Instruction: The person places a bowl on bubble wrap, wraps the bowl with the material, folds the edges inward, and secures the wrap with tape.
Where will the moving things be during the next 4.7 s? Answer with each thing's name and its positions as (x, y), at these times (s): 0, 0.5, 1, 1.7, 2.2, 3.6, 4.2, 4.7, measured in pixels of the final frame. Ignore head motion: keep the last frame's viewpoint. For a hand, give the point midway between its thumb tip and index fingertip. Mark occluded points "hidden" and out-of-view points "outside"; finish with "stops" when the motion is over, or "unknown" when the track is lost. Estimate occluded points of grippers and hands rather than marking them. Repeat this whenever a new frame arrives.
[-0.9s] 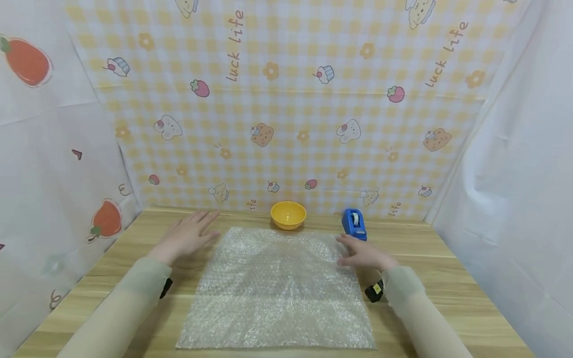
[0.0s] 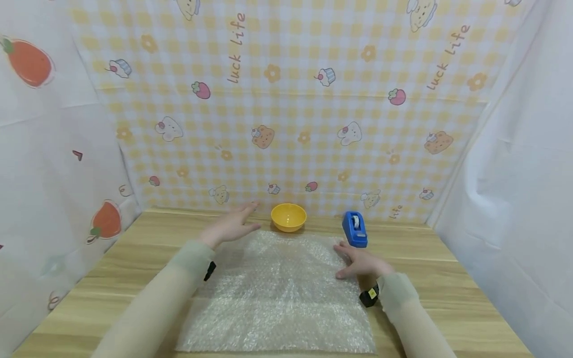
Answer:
yellow bowl: (288, 218) (288, 218) (289, 218) (289, 218) (289, 218) (290, 206) (288, 208) (288, 213)
left hand: (257, 213) (274, 215) (271, 210) (270, 216) (271, 216) (273, 205) (270, 208) (270, 213)

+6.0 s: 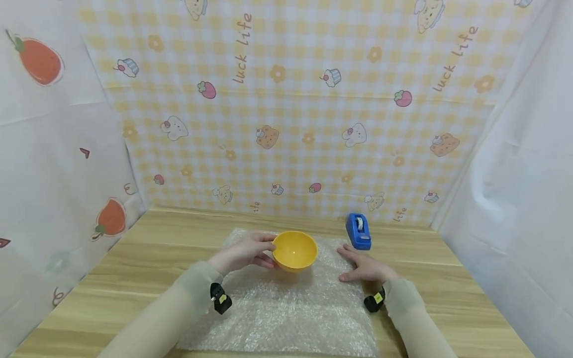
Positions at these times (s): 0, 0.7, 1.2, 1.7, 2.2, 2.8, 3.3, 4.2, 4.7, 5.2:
yellow bowl: (295, 251) (294, 263) stops
left hand: (275, 246) (274, 256) (274, 257) (275, 260) (277, 262) (280, 264) stops

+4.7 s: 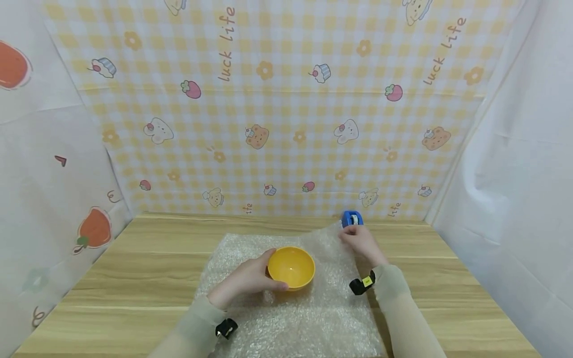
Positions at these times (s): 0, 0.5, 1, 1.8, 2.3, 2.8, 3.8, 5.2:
left hand: (277, 268) (278, 269) (279, 269) (277, 268) (277, 268) (277, 267) (281, 270) (278, 297)
right hand: (338, 236) (327, 231) (310, 239) (285, 270) (283, 283) (284, 287) stops

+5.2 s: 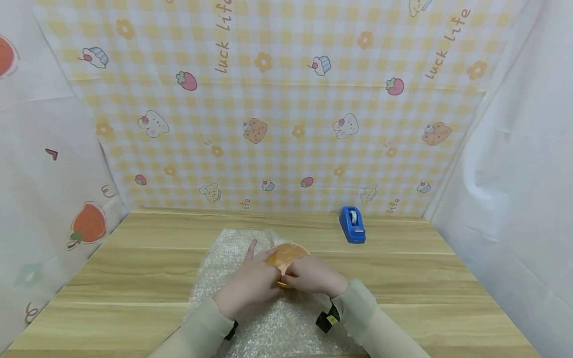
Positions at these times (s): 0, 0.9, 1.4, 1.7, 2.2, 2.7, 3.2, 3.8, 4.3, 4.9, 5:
left hand: (275, 294) (276, 295) (275, 294) (275, 294) (275, 294) (275, 296) (275, 295) (278, 282) (259, 287) (278, 276) (273, 278)
right hand: (284, 285) (314, 263) (327, 291) (327, 300) (326, 293) (318, 286) (310, 274) (304, 265) (302, 261) (297, 270) (297, 272)

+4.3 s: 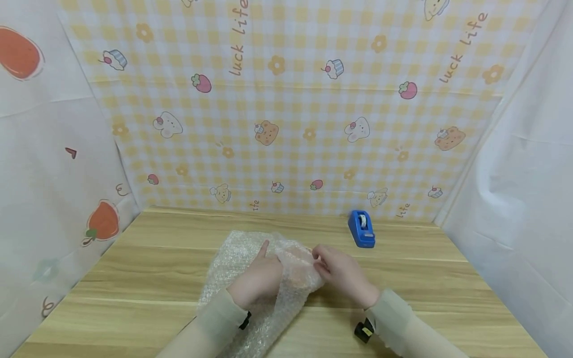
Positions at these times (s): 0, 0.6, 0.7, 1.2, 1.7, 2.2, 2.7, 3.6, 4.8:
bubble wrap sheet: (285, 299) (284, 300) (284, 299) (284, 298) (283, 298) (283, 299) (283, 299) (262, 294) (261, 292)
left hand: (269, 288) (287, 278) (283, 280) (274, 285) (279, 283) (278, 284) (285, 280) (250, 226) (238, 234)
right hand: (311, 264) (306, 273) (306, 275) (306, 278) (296, 273) (302, 279) (293, 272) stops

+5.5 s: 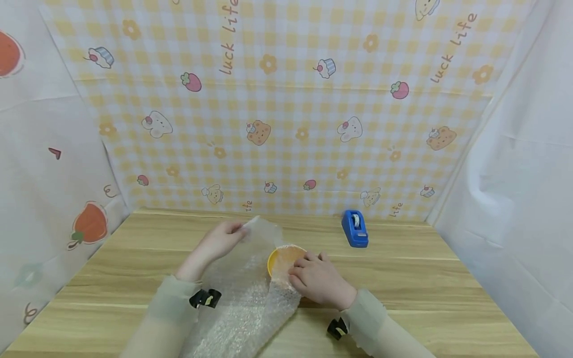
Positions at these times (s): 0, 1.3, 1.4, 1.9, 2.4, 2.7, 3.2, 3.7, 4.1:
bubble wrap sheet: (255, 292) (270, 301) (269, 301) (273, 302) (277, 302) (276, 302) (277, 303) (275, 303) (262, 302)
left hand: (244, 232) (287, 260) (286, 264) (294, 263) (289, 271) (288, 274) (289, 279) (288, 264) (261, 247)
right hand: (285, 277) (284, 276) (283, 275) (282, 274) (288, 280) (287, 277) (291, 290) (287, 289) (296, 294)

